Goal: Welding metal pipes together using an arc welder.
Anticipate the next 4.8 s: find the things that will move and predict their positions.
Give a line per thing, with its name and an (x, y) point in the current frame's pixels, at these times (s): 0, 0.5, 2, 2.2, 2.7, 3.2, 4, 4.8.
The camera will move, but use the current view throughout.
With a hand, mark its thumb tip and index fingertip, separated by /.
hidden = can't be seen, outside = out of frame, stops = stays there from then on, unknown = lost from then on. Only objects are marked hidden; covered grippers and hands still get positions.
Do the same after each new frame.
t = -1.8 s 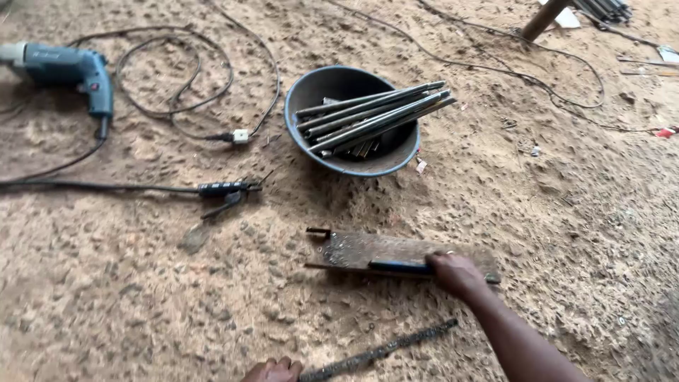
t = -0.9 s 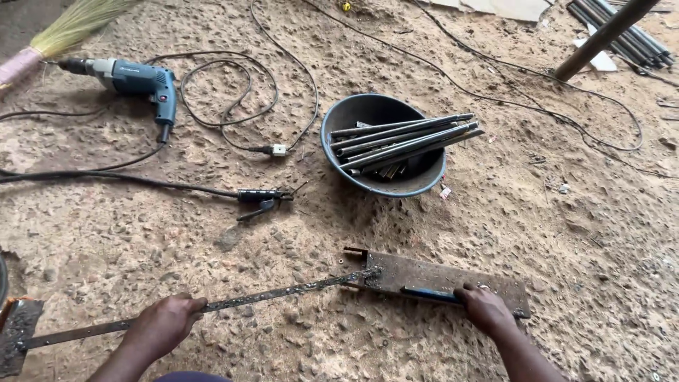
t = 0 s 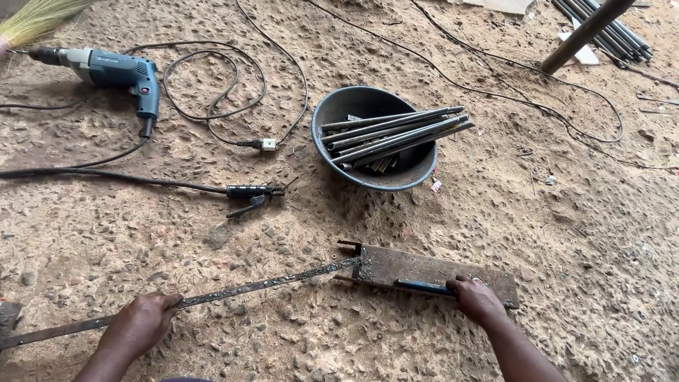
rusty metal jig plate with blue guide: (433, 275) (435, 277) (433, 282) (428, 284) (431, 298) (402, 292) (396, 301) (396, 301)
long flat metal grounding bar: (180, 303) (183, 302) (200, 306) (197, 311) (184, 315) (172, 323) (225, 310) (225, 310)
welding electrode holder: (254, 192) (254, 192) (254, 192) (254, 192) (254, 192) (254, 192) (254, 192) (268, 202)
left hand: (173, 308)/(179, 303) (172, 307)/(178, 304) (206, 310)/(204, 306) (205, 315)/(203, 310) (195, 316)/(194, 312) (185, 317)/(180, 317) (219, 211)/(216, 185) (252, 215)/(238, 209)
right hand: (459, 292)/(446, 286) (459, 293)/(447, 289) (464, 299)/(445, 289) (450, 301)/(438, 295) (453, 316)/(440, 305) (418, 313)/(413, 304) outside/(426, 372) outside

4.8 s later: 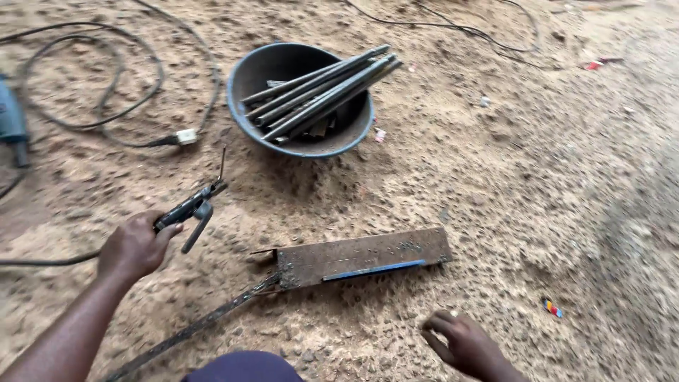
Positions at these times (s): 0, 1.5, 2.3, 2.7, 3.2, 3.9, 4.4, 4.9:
rusty metal jig plate with blue guide: (361, 258) (447, 261) (357, 265) (378, 247) (394, 251) (356, 257) (356, 254) (343, 234)
long flat metal grounding bar: (196, 327) (142, 345) (137, 354) (126, 357) (125, 357) (103, 365) (96, 364) (93, 366)
welding electrode holder: (191, 206) (181, 220) stops
left hand: (179, 225)/(161, 222) (161, 340)/(149, 333) (162, 343)/(152, 328) (165, 342)/(155, 329) (167, 344)/(160, 328) (164, 334)/(147, 329) (165, 329)/(143, 326) (155, 327)/(132, 326)
right hand: (423, 335)/(422, 328) (450, 281)/(462, 281) (345, 246)/(340, 239) (391, 225)/(377, 226) (405, 234)/(392, 232) (361, 240)/(354, 236) (353, 242)/(357, 237) (331, 220)/(334, 219)

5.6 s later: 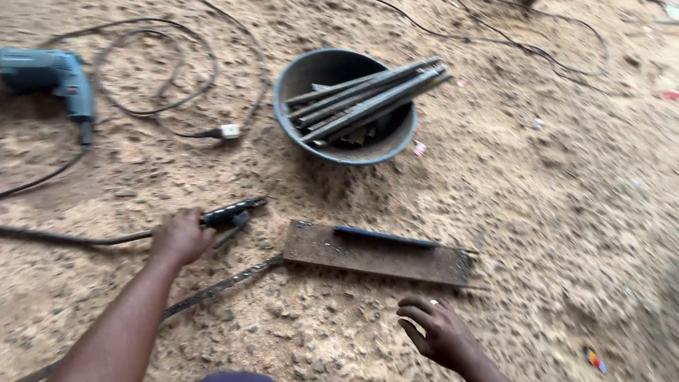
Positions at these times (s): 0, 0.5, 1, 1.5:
welding electrode holder: (230, 213) (231, 202) (388, 260) (616, 342)
left hand: (214, 232)/(198, 211) (215, 221)/(206, 221) (359, 280)/(366, 295) (309, 276)/(302, 277)
right hand: (401, 326)/(400, 315) (434, 343)/(433, 341) (381, 293)/(359, 268) (632, 349)/(591, 327)

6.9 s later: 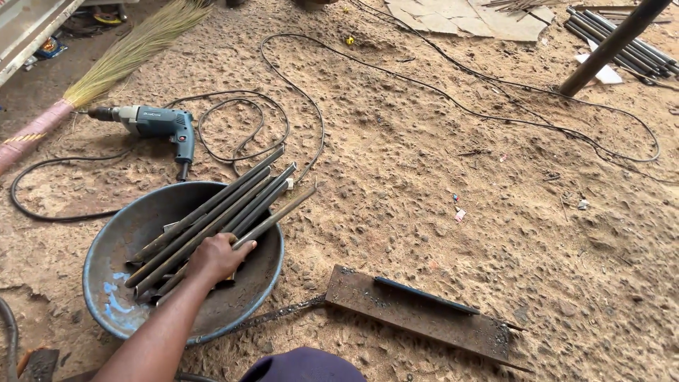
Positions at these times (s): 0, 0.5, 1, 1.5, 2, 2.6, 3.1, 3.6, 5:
long metal pipe: (246, 239) (270, 251) (304, 288) (329, 319) (323, 325) (312, 317) (363, 247) (410, 316) (382, 301)
left hand: (254, 243)/(234, 242) (271, 260)/(255, 258) (299, 299)/(286, 286) (307, 317)/(299, 302) (320, 344)/(313, 318) (310, 324)/(306, 306) (375, 316)/(380, 315) (384, 322)/(381, 313) (353, 297)/(354, 288)

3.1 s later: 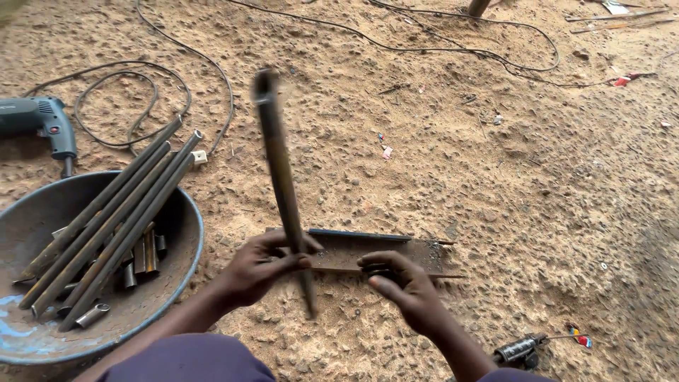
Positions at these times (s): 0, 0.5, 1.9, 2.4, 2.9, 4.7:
long metal pipe: (286, 196) (355, 253) (331, 247) (341, 253) (342, 253) (355, 246)
left hand: (304, 258)/(312, 256) (327, 265)/(325, 257) (300, 250)/(299, 241) (292, 252)/(288, 243) (297, 251)/(292, 243) (88, 310)/(87, 314)
right hand: (372, 278)/(366, 259) (382, 265)/(380, 248) (371, 333)/(369, 331) (424, 261)/(422, 247) (421, 261)/(422, 249) unknown

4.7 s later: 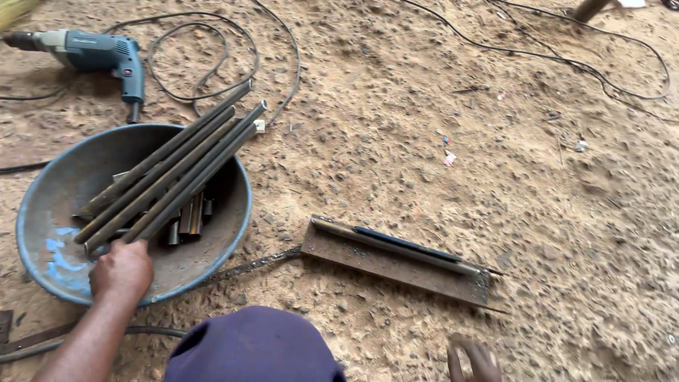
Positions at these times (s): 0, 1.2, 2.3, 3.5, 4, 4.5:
welding electrode holder: hidden hidden outside hidden hidden (559, 380)
short metal pipe piece: hidden (252, 244) (323, 241) (320, 234) stops
left hand: (138, 251)/(136, 254) (255, 251)/(248, 240) (309, 246)/(292, 240) (317, 245)/(305, 240) stops

